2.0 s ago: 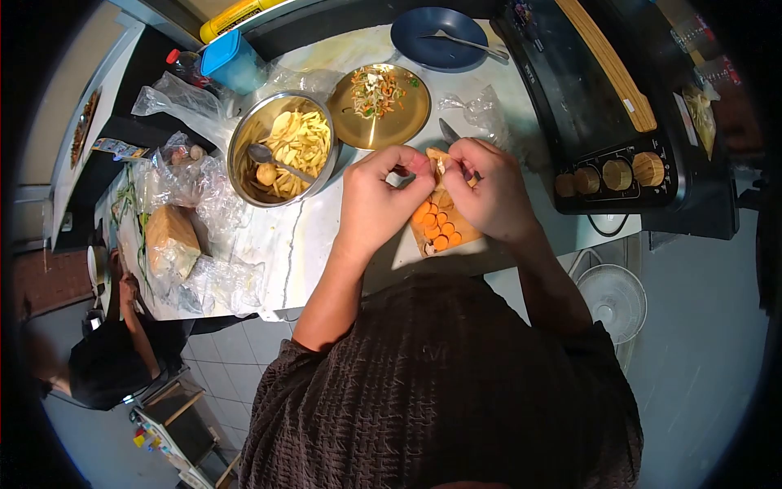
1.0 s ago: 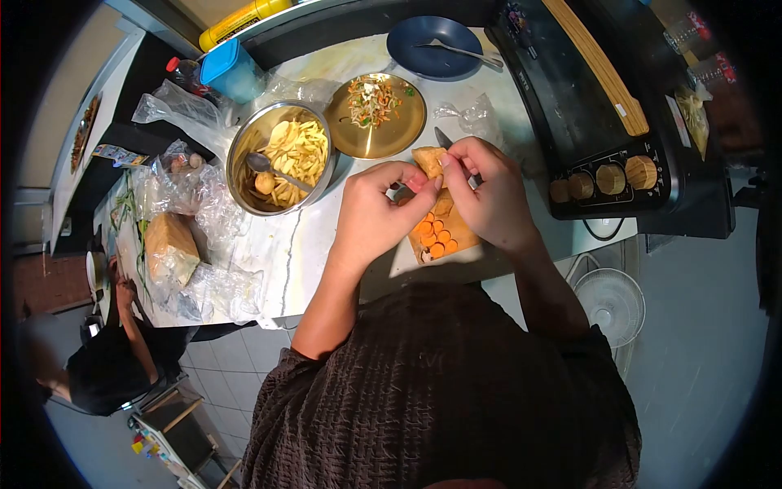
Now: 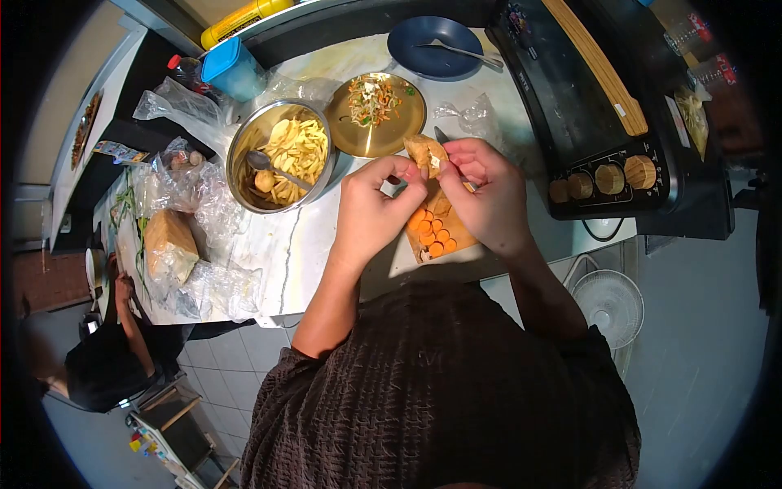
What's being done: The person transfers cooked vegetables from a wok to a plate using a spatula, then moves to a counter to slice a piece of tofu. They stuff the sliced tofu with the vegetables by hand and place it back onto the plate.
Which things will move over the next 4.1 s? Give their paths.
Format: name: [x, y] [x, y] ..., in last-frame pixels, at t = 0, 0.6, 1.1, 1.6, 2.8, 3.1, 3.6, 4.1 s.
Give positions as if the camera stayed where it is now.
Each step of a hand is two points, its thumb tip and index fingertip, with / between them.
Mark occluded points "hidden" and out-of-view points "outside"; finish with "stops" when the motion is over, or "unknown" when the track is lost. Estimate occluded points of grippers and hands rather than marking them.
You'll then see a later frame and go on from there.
golden fried tofu piece: [425, 155] [420, 163] [418, 168] [397, 146] [365, 96] [354, 86] stops
left hand: [420, 178]/[414, 171] [406, 158]/[418, 150] [405, 159]/[417, 159] [380, 139]/[398, 144] [349, 90]/[358, 90] [338, 75]/[347, 77] [335, 76]/[340, 78] [335, 78]/[339, 80]
right hand: [448, 162]/[447, 149] [450, 172]/[443, 154] [419, 189]/[423, 161] [396, 164]/[400, 141] [361, 114]/[366, 105] [357, 102]/[363, 94] [348, 101]/[365, 95] [346, 99]/[368, 99]

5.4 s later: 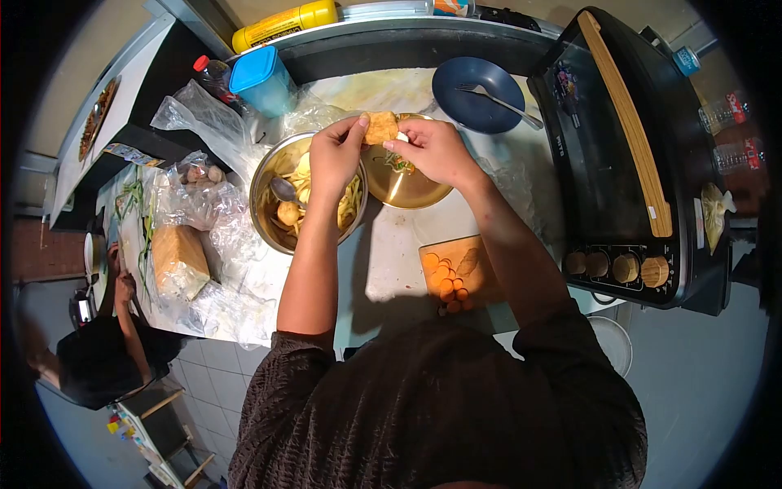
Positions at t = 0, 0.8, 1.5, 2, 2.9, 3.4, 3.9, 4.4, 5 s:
golden fried tofu piece: [380, 128] [363, 133] [357, 140] [358, 142] [377, 155] [382, 142] [384, 120] [389, 103] [388, 92]
left hand: [366, 115]/[368, 118] [347, 122]/[351, 125] [340, 130]/[343, 130] [339, 132]/[345, 132] [363, 135]/[372, 141] [363, 136]/[372, 130] [365, 115]/[370, 107] [367, 101]/[372, 93] [366, 90]/[369, 85]
right hand: [392, 143]/[400, 142] [406, 129]/[406, 118] [406, 122]/[409, 116] [407, 124]/[410, 121] [394, 160]/[393, 144] [387, 158]/[390, 134] [382, 140]/[380, 123] [382, 112]/[379, 99] [380, 97]/[377, 86]

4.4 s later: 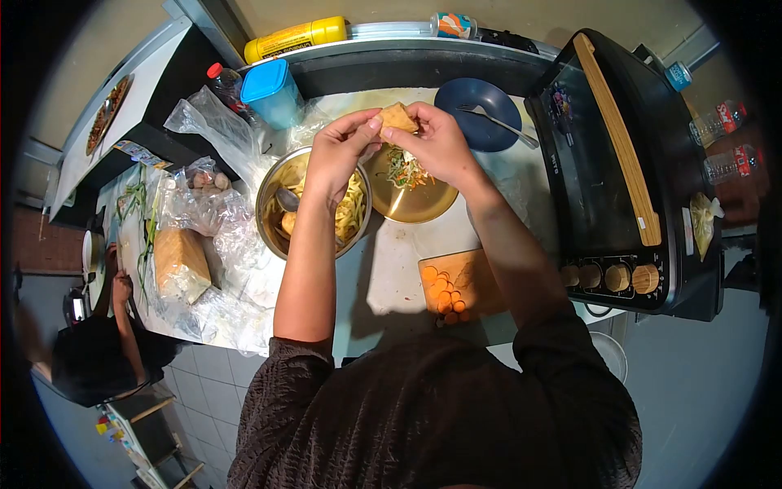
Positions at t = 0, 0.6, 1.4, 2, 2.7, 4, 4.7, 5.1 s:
golden fried tofu piece: [396, 121] [395, 110] [384, 122] [381, 125] [389, 125] [380, 127] [369, 133] [371, 134]
left hand: [376, 118]/[380, 110] [375, 107]/[377, 103] [367, 111]/[370, 109] [366, 114]/[370, 115] [375, 113]/[376, 110] [371, 123]/[365, 125] [362, 129]/[355, 134] [361, 131]/[355, 132]
right hand: [389, 128]/[386, 117] [387, 114]/[385, 104] [383, 135]/[383, 124] [381, 146]/[384, 128] [387, 144]/[396, 130] [389, 145]/[399, 137] [403, 145]/[408, 137] [405, 146]/[406, 136]

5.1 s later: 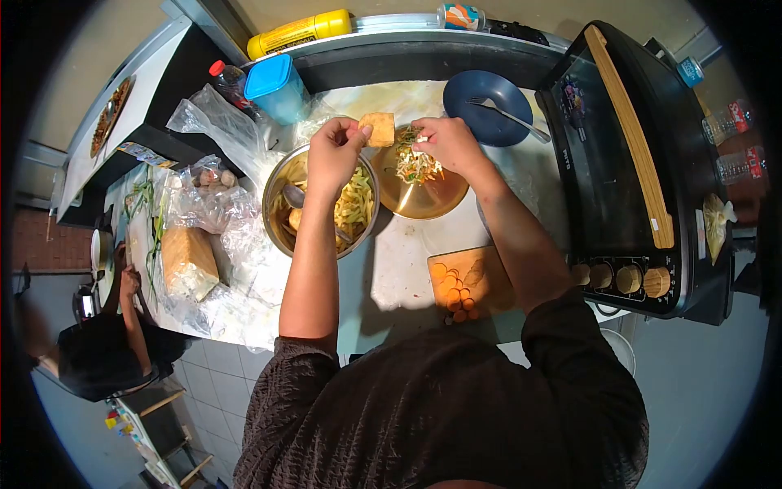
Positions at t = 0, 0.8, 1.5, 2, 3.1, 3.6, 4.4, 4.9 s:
golden fried tofu piece: [378, 130] [384, 131] [394, 134] [396, 131] [391, 132] [391, 134] [378, 130] [378, 133]
left hand: [367, 126]/[361, 128] [374, 127]/[374, 130] [385, 127]/[381, 129] [386, 129]/[381, 128] [383, 129]/[377, 130] [381, 130]/[375, 131] [369, 127]/[363, 128] [361, 129]/[362, 132]
right hand: [414, 141]/[414, 130] [402, 154]/[399, 130] [410, 144]/[407, 128] [411, 140]/[409, 124] [404, 147]/[406, 128] [404, 151]/[412, 145] [413, 140]/[411, 133] [420, 132]/[414, 126]

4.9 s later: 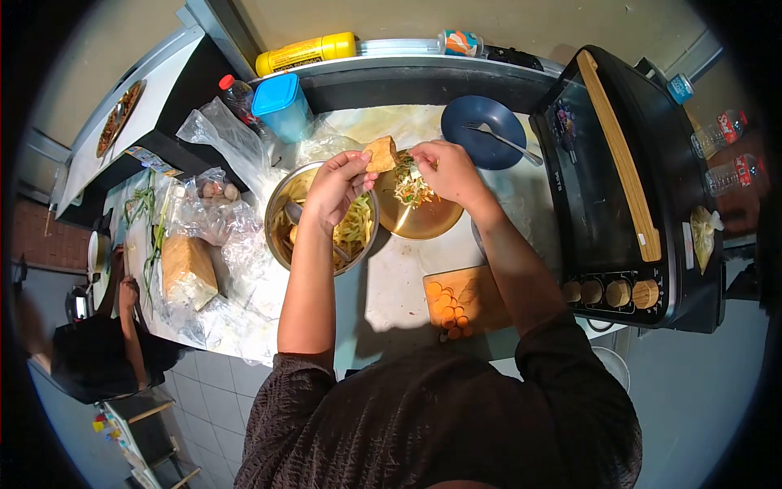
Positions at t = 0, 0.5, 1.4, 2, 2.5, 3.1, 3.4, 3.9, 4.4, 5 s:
golden fried tofu piece: [380, 155] [390, 168] [401, 156] [408, 148] [403, 144] [400, 148] [401, 151] [399, 151] [402, 148] [399, 145]
left hand: [364, 151]/[364, 154] [375, 158]/[380, 164] [386, 149]/[389, 153] [390, 150]/[397, 155] [389, 135]/[391, 143] [389, 136]/[388, 144] [393, 137]/[390, 143] [385, 137]/[385, 142] [393, 147]/[393, 148] [388, 142]/[384, 144]
right hand: [419, 155]/[413, 149] [407, 176]/[407, 164] [397, 171]/[401, 157] [399, 155]/[403, 150] [398, 152]/[405, 146] [401, 163]/[404, 147] [401, 165]/[406, 152] [400, 171]/[407, 156] [401, 162]/[403, 145] [397, 160]/[408, 150]

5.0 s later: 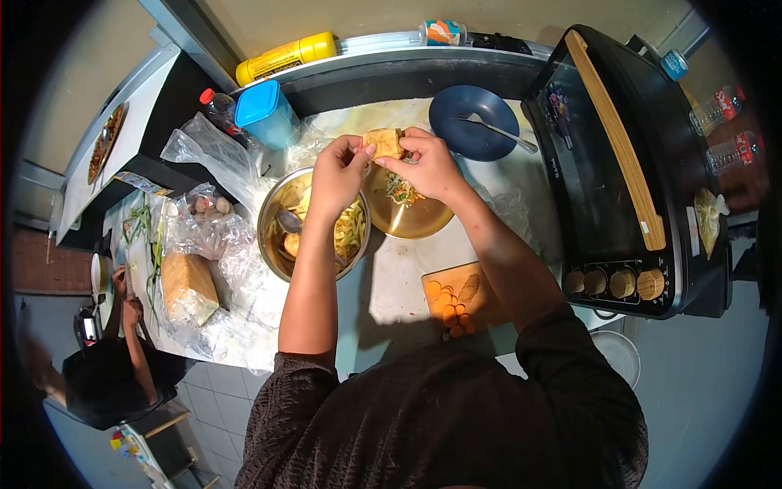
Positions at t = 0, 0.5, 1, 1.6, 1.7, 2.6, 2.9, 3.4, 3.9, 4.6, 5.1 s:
golden fried tofu piece: [384, 144] [383, 147] [387, 149] [373, 145] [373, 145] [384, 156] [386, 160] [386, 160] [375, 154] [379, 165] [382, 168]
left hand: [372, 142]/[369, 145] [372, 146]/[370, 150] [375, 144]/[373, 147] [363, 143]/[360, 148] [363, 145]/[360, 149] [374, 153]/[377, 158] [377, 157]/[380, 159] [378, 155]/[379, 157] [367, 151]/[368, 156] [365, 159]/[369, 162] [366, 159]/[371, 164]
right hand: [383, 161]/[394, 149] [385, 164]/[400, 159] [394, 164]/[410, 161] [408, 154]/[406, 147] [409, 154]/[406, 147] [398, 175]/[400, 155] [399, 173]/[407, 156] [398, 175]/[412, 163] [403, 169]/[412, 164] [404, 172]/[399, 156] [404, 173]/[401, 162]

